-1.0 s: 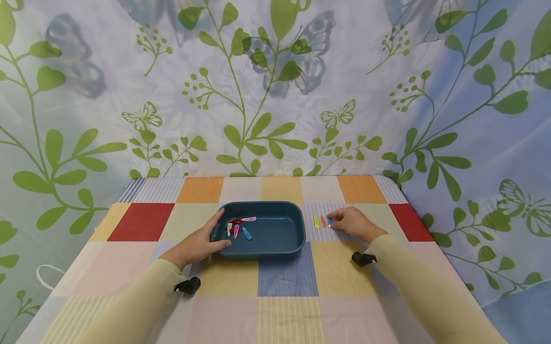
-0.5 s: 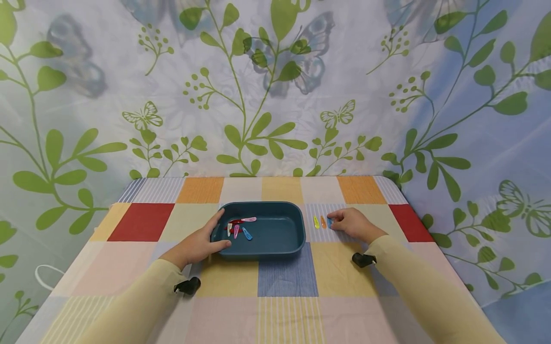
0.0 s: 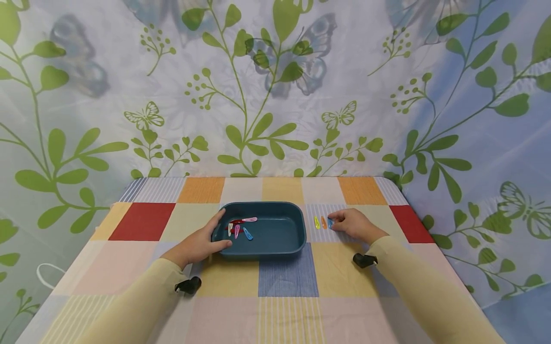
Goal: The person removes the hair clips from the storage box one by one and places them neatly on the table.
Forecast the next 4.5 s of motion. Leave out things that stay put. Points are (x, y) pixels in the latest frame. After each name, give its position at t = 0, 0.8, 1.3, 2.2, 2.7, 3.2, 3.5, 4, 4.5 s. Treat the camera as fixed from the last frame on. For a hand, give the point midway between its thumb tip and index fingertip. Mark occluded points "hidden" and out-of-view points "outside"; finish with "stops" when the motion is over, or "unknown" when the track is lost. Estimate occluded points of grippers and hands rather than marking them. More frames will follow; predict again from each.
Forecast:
right hand: (335, 223) (298, 200) (267, 206) (249, 231) (248, 236) (250, 236) (251, 235) (252, 233) (249, 237)

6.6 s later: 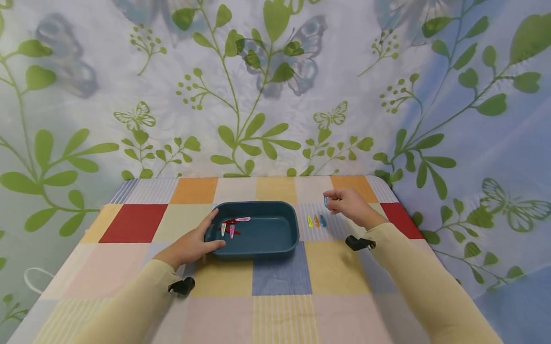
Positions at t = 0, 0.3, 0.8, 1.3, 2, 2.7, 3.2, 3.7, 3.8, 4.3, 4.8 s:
blue hair clip: (326, 201) (331, 208) (329, 218) stops
right hand: (330, 199) (335, 207) (333, 216) (332, 219) (332, 221) (332, 222) (333, 220) (331, 203) (323, 198) (264, 200) (248, 216)

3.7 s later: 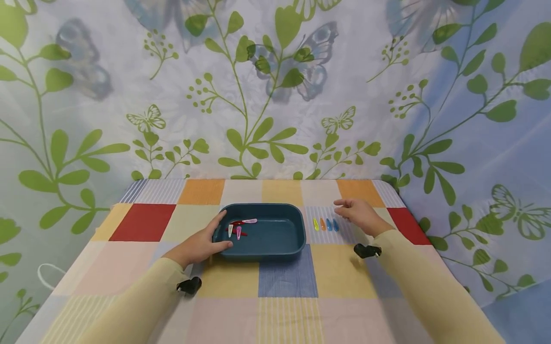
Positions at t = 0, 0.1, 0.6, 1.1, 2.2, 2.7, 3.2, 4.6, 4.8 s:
light pink hair clip: (250, 221) (250, 221) (250, 221) (250, 221) (249, 226) (250, 229) (251, 229) (276, 207) (296, 200)
right hand: (338, 208) (330, 202) (272, 204) (255, 219) (254, 227) (255, 230) (254, 235) (275, 203) (294, 195)

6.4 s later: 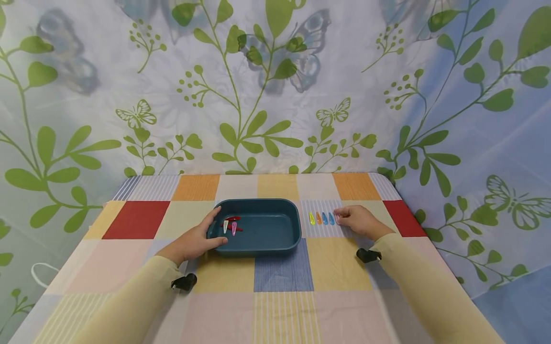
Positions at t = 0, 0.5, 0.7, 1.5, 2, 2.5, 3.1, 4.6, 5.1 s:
right hand: (340, 217) (341, 218) (340, 218) (340, 218) (340, 218) (340, 219) (340, 218) (237, 221) (234, 230)

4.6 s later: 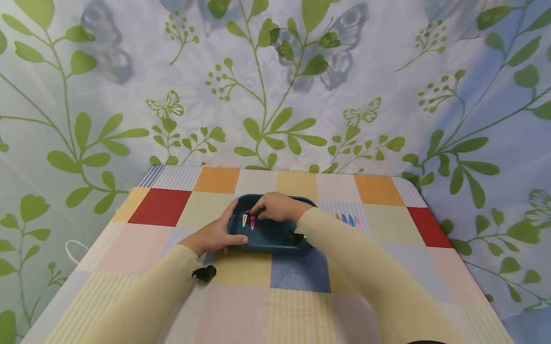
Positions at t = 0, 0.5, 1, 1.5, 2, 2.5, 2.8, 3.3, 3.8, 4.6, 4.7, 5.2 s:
bright pink hair clip: (252, 223) (252, 225) (257, 225) (263, 212) (284, 202) (314, 196) (334, 196) (364, 210) (367, 220) stops
right hand: (257, 217) (253, 226) (257, 227) (263, 218) (283, 200) (314, 193) (334, 194) (367, 208) (371, 219) stops

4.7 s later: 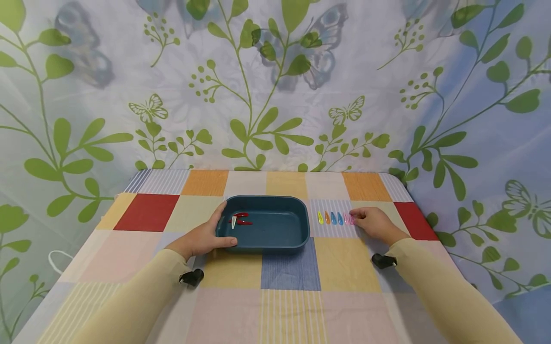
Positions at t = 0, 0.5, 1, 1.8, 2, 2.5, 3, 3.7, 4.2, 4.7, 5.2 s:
right hand: (356, 219) (355, 218) (355, 217) (358, 208) (342, 196) (271, 200) (248, 213) (246, 225) (245, 226) (243, 224) (248, 225)

